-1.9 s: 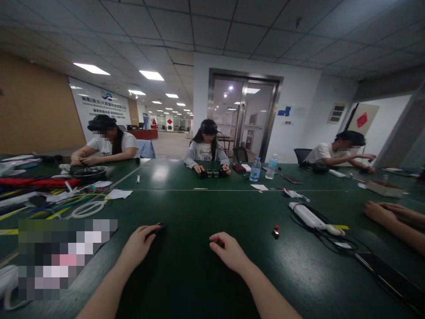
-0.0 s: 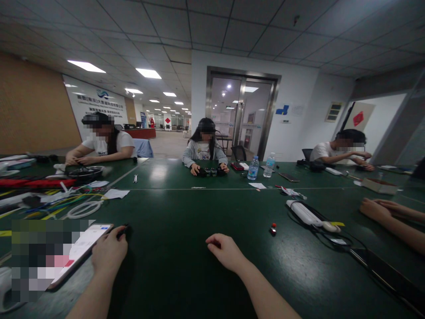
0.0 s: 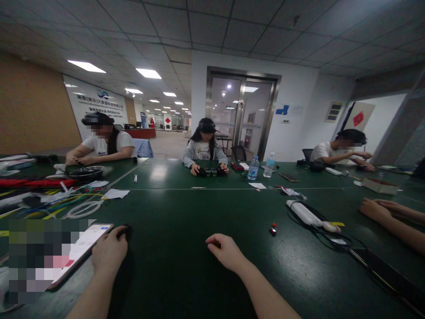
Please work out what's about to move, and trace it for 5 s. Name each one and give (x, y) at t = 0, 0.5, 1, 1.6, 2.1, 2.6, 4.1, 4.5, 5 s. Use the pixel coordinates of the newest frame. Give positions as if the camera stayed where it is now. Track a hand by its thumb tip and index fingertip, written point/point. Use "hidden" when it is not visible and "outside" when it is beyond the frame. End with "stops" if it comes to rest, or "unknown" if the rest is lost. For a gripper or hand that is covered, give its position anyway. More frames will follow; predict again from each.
small black device: (125, 231) (125, 231) (125, 231) (154, 229) (196, 252) (196, 254) (193, 252) (194, 254) (196, 255)
left hand: (123, 232)/(122, 228) (123, 232)/(122, 228) (124, 232)/(123, 228) (153, 236)/(150, 223) (192, 263)/(199, 241) (193, 261)/(202, 247) (193, 261)/(201, 243) (193, 262)/(200, 251) (193, 262)/(203, 256)
right hand: (211, 246)/(206, 242) (215, 231)/(214, 229) (219, 226)/(224, 228) (216, 231)/(216, 229) (203, 250)/(200, 244) (227, 223)/(227, 223) (201, 254)/(198, 248) (201, 260)/(196, 254) (199, 260)/(196, 254)

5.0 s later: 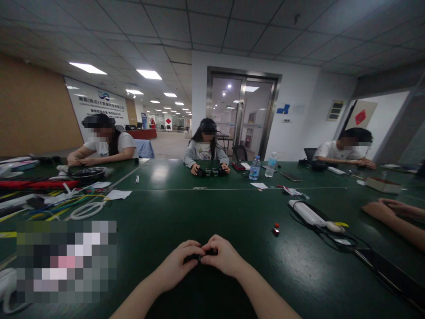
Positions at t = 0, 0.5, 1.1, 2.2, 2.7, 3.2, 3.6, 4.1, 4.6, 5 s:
small black device: (199, 256) (198, 248) (130, 232) (130, 232) (130, 232) (143, 230) (202, 255) stops
left hand: (196, 263)/(206, 257) (186, 253)/(196, 247) (127, 232)/(127, 227) (127, 233)/(127, 227) (128, 232)/(127, 227) (146, 232)/(147, 226) (197, 265)/(203, 241) (196, 263)/(202, 245) (197, 263)/(205, 248) (196, 263)/(204, 248)
right hand: (202, 261)/(199, 255) (207, 256)/(204, 244) (223, 237)/(220, 234) (221, 233)/(221, 235) (220, 234)/(219, 236) (220, 236)/(218, 236) (208, 268)/(205, 253) (228, 222)/(225, 220) (232, 220)/(229, 223) (232, 220)/(230, 223)

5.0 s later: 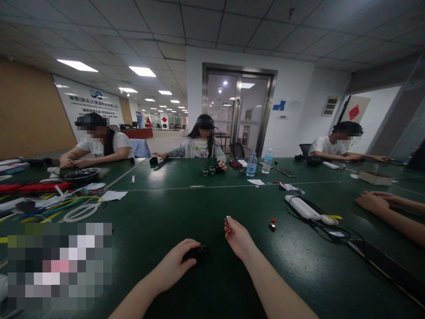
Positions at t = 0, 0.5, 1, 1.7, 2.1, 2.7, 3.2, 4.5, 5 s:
small black device: (197, 253) (197, 252) (197, 252) (195, 253) (194, 255) (126, 232) stops
tiny silver metal piece: (226, 219) (226, 220) (210, 228) hidden hidden hidden hidden hidden hidden
left hand: (194, 261)/(202, 246) (193, 261)/(200, 243) (193, 261)/(199, 241) (195, 262)/(202, 249) (195, 260)/(205, 258) (124, 233)/(122, 229) stops
right hand: (229, 217)/(227, 220) (228, 218)/(227, 219) (212, 232)/(211, 227) (202, 260)/(198, 255) (201, 263)/(198, 253) (220, 231)/(217, 229) (218, 234)/(214, 232) stops

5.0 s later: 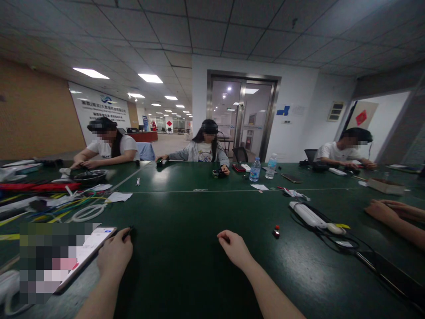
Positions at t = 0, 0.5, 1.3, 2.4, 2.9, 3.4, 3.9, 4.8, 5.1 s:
small black device: (131, 233) (131, 233) (199, 257) (199, 257) (200, 257) (199, 256) (197, 256) (196, 258) (197, 260)
tiny silver metal piece: hidden hidden hidden (230, 225) (230, 226) (230, 225) (203, 248) hidden hidden
right hand: (222, 241)/(217, 237) (221, 241)/(217, 238) (206, 257)/(206, 251) (234, 222)/(232, 224) (233, 222)/(232, 224) (232, 222)/(231, 223) (206, 257)/(204, 251) (204, 263)/(199, 257) (203, 268)/(200, 256)

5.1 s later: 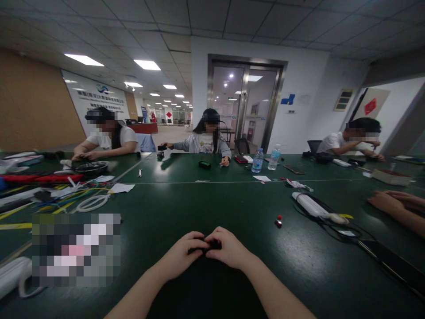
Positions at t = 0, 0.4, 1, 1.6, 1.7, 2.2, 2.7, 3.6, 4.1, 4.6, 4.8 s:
small black device: (201, 248) (159, 219) (137, 223) (137, 222) (137, 222) (137, 222) (137, 222) (138, 222) (135, 222) (167, 222) (204, 245)
left hand: (201, 253)/(210, 249) (155, 223)/(158, 217) (135, 224)/(134, 218) (135, 224)/(134, 219) (135, 224)/(134, 219) (135, 224)/(134, 219) (135, 224)/(134, 219) (136, 224)/(134, 218) (135, 222)/(125, 216) (165, 226)/(163, 215) (199, 252)/(203, 229)
right hand: (207, 255)/(204, 244) (223, 227)/(220, 224) (222, 231)/(218, 228) (222, 232)/(218, 229) (222, 232)/(218, 229) (222, 232)/(218, 229) (222, 232)/(218, 229) (222, 232)/(218, 229) (222, 232)/(218, 229) (218, 234)/(216, 226) (213, 259)/(209, 242)

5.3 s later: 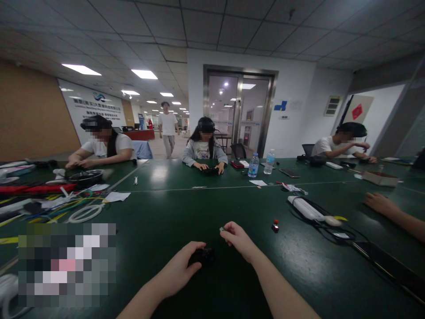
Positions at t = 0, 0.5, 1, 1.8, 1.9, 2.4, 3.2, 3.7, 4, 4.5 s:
right hand: (221, 231)/(223, 231) (223, 227)/(221, 221) (227, 221)/(223, 220) (225, 225)/(223, 223) stops

